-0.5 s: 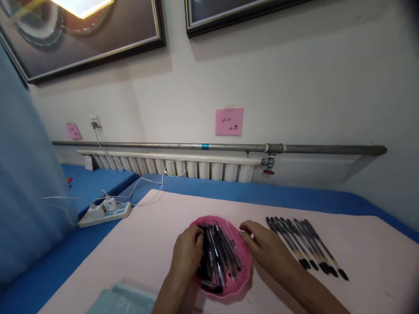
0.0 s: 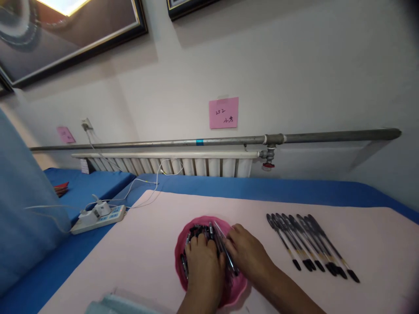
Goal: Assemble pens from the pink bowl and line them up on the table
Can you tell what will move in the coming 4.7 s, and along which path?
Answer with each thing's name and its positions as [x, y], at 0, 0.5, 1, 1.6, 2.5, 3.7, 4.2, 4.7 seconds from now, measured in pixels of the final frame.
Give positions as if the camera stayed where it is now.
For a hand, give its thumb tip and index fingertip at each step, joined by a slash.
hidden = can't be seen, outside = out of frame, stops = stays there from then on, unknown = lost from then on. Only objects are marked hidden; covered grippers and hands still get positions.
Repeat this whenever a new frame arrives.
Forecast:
clear pen barrel: [221, 234] [215, 234] [214, 233] [220, 225] [201, 242] [205, 244] [226, 229] [231, 225]
thin black ink refill: hidden hidden hidden [188, 224] [172, 217] [194, 231] [227, 218] [233, 215]
left hand: [218, 250]/[214, 246] [208, 247]/[205, 243] [210, 252]/[208, 249] [194, 229]/[191, 232] [180, 219]/[175, 218] [187, 218]/[189, 220] [179, 220]/[178, 219] [181, 224]/[180, 222]
right hand: [228, 236]/[228, 244] [222, 239]/[219, 244] [221, 239]/[219, 244] [221, 232]/[219, 236] [210, 254]/[213, 263] [209, 249]/[208, 256] [223, 224]/[225, 229] [229, 221]/[230, 228]

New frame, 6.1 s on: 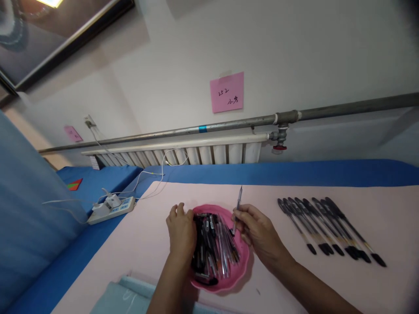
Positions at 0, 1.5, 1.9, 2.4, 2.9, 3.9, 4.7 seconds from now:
clear pen barrel: [236, 215] [205, 236] [206, 234] [208, 230] [215, 233] [182, 231] [190, 233]
black pen grip sleeve: hidden [189, 212] [193, 214] [198, 214] [207, 218] [180, 209] [185, 209]
left hand: [189, 220]/[193, 214] [188, 210]/[187, 207] [195, 213]/[193, 210] [202, 214]/[200, 210] [213, 219]/[212, 218] [182, 210]/[185, 208] [188, 212]/[192, 209]
right hand: [233, 211]/[238, 217] [214, 254]/[211, 255] [214, 251]/[213, 254] [213, 246]/[214, 251] [216, 239]/[215, 242] [238, 225]/[230, 227] [239, 230]/[234, 230]

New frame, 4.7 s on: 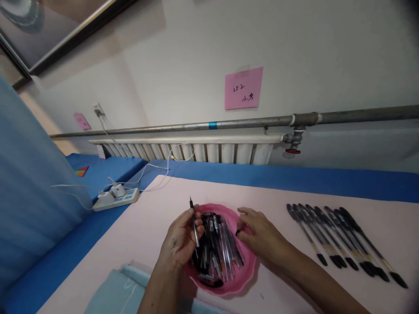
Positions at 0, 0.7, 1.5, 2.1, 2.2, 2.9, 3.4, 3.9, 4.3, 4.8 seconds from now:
clear pen barrel: [195, 229] [205, 219] [209, 215] [207, 216] [213, 216] [211, 217] [211, 218] [211, 218] [211, 218] [188, 212]
black pen grip sleeve: [191, 205] [190, 204] [193, 202] [190, 202] [196, 203] [193, 205] [193, 205] [193, 205] [193, 205] [177, 198]
small black pen end plug: [238, 233] [225, 235] [226, 228] [224, 230] [230, 230] [226, 229] [226, 229] [225, 229] [227, 231] hidden
left hand: [194, 209]/[198, 206] [195, 208]/[194, 203] [209, 208]/[209, 211] [211, 208]/[209, 215] [210, 208]/[209, 215] [209, 208]/[209, 215] [209, 208]/[209, 215] [210, 209]/[209, 214] [210, 209]/[210, 216] [191, 203]/[188, 201]
right hand: [245, 231]/[240, 232] [226, 238]/[228, 237] [230, 231]/[230, 239] [228, 232]/[228, 236] [227, 230]/[227, 232] [227, 230]/[226, 237] [226, 230]/[224, 239] [227, 231]/[226, 241] [229, 233]/[228, 241] [229, 227]/[225, 229]

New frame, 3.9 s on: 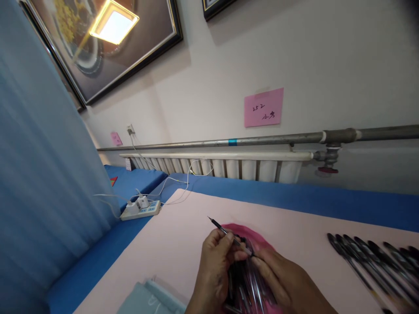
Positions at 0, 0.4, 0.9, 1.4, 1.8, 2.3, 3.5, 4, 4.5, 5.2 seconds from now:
clear pen barrel: [236, 240] [236, 240] [211, 231] [207, 236] [206, 235] [205, 238] [208, 240] stops
black pen grip sleeve: [216, 224] [216, 224] [200, 215] [202, 214] [203, 213] [203, 215] [208, 217] stops
left hand: [235, 230]/[234, 236] [235, 230]/[234, 238] [214, 221]/[211, 219] [212, 222]/[209, 224] [212, 223]/[209, 218] [204, 218]/[211, 218] [208, 220]/[214, 222] stops
right hand: [255, 258]/[254, 270] [258, 260]/[257, 270] [257, 254]/[252, 255] [249, 295]/[233, 299] [248, 289]/[245, 300] [277, 250]/[266, 256] [231, 257]/[228, 259] [227, 259]/[226, 258] [229, 259]/[227, 261] [227, 259]/[221, 261]

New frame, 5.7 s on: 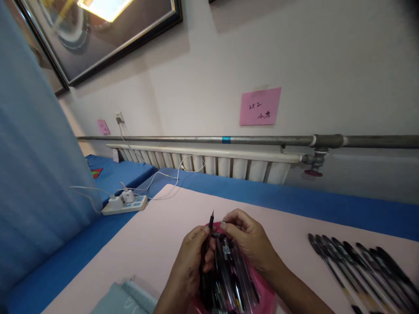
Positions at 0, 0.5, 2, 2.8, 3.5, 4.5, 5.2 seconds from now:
clear pen barrel: [206, 245] [210, 246] [218, 249] [220, 255] [220, 250] stops
black pen grip sleeve: [211, 222] [215, 226] [225, 230] [228, 234] [226, 229] stops
left hand: [211, 224]/[214, 241] [215, 226]/[216, 245] [222, 234]/[229, 241] [221, 241]/[231, 252] [224, 231]/[228, 241] [224, 230]/[230, 241] [222, 229]/[227, 244]
right hand: [222, 223]/[225, 226] [224, 236]/[216, 243] [228, 217]/[226, 218] [233, 222]/[229, 224] [229, 215]/[221, 214] [228, 214]/[222, 212] [226, 219]/[221, 215]

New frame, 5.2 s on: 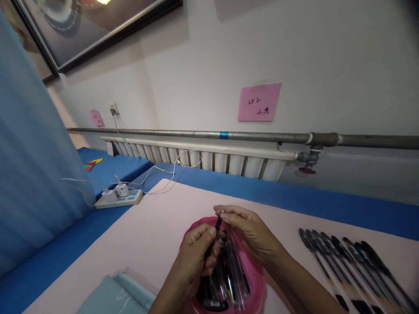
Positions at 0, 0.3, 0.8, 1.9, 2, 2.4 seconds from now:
clear pen barrel: [211, 243] [209, 241] [186, 231] [258, 301] [259, 301] [261, 308]
black pen grip sleeve: [218, 223] [217, 224] [189, 207] [277, 286] [279, 287] [283, 295]
silver pen tip cone: [222, 213] [222, 214] [191, 198] [288, 276] [289, 277] [295, 288]
black and clear pen cap: [215, 304] [215, 304] hidden [339, 278] [332, 277] [330, 281]
left hand: [216, 224]/[220, 238] [216, 225]/[215, 244] [190, 211]/[195, 216] [279, 284]/[276, 303] [282, 285]/[278, 305] [281, 295]/[275, 313]
right hand: [220, 213]/[216, 210] [220, 213]/[216, 211] [225, 304]/[214, 311] [325, 267]/[308, 265] [323, 263]/[307, 267] [315, 265]/[302, 271]

